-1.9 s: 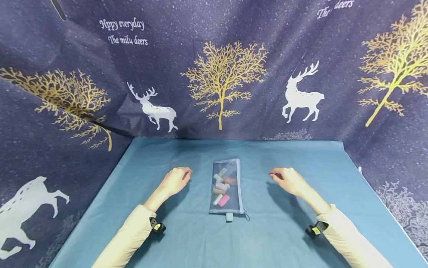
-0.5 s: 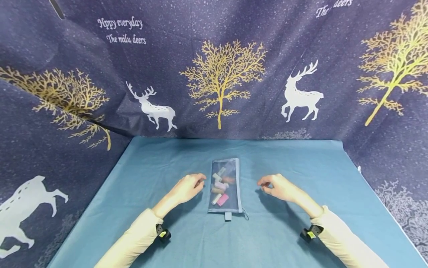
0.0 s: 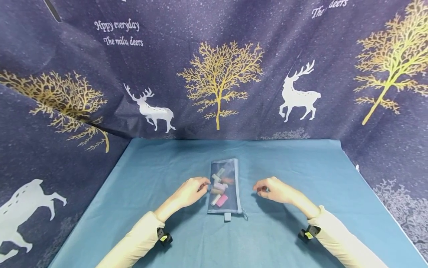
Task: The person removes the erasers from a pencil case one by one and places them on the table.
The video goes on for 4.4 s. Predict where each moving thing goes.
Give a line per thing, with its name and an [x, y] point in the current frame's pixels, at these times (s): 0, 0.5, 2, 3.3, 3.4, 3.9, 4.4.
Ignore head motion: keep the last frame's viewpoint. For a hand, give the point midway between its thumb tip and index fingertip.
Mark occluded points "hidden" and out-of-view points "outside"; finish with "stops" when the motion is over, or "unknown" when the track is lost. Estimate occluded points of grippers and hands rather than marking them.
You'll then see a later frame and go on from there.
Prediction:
left hand: [209, 185] [212, 190] [231, 205] [236, 214] stops
right hand: [256, 193] [253, 198] [243, 211] [247, 209] [247, 209] [246, 205] [245, 203]

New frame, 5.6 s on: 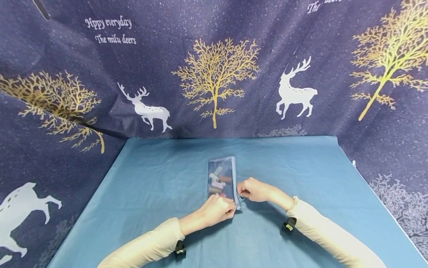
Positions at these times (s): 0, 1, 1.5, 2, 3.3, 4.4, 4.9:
right hand: [241, 196] [241, 190] [241, 188] [242, 186] [239, 173] [239, 162] [240, 158]

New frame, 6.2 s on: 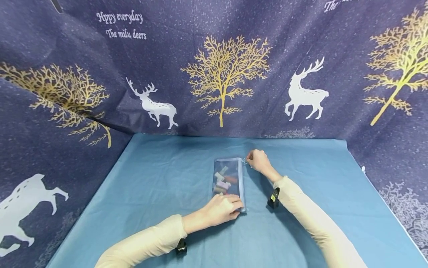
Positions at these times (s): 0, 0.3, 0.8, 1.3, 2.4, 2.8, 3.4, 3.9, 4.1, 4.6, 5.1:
left hand: [240, 211] [242, 210] [243, 207] [242, 198] [246, 195] [246, 195] [244, 193] [236, 185] [234, 184] [230, 179] [232, 178]
right hand: [246, 161] [247, 162] [248, 164] [247, 167] [245, 181] [244, 184] [240, 184] [239, 189] stops

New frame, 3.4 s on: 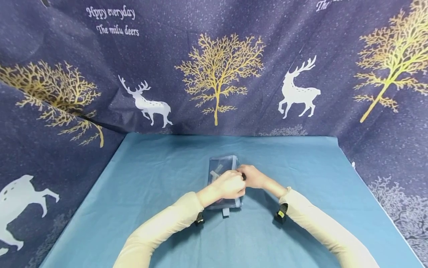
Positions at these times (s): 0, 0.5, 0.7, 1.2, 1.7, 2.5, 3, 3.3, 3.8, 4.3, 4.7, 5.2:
left hand: [240, 190] [231, 182] [230, 182] [225, 177] [227, 176] [230, 177] stops

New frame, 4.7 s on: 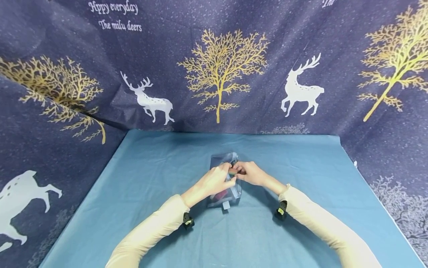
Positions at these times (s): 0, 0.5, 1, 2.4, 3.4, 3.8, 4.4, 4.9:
brown and green eraser: [233, 171] [234, 171] [235, 171] [241, 169] [247, 169] [249, 168] [252, 168] [256, 169]
right hand: [233, 173] [235, 171] [238, 171] [243, 170] [249, 169] [251, 168] [255, 168] [258, 167]

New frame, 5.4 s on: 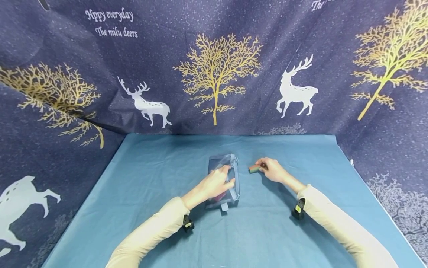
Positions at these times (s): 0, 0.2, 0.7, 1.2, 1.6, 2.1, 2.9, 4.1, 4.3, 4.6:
right hand: [257, 168] [257, 168] [258, 169] [255, 168] [254, 165] [251, 165] [247, 170] [239, 176] [237, 177] [234, 179]

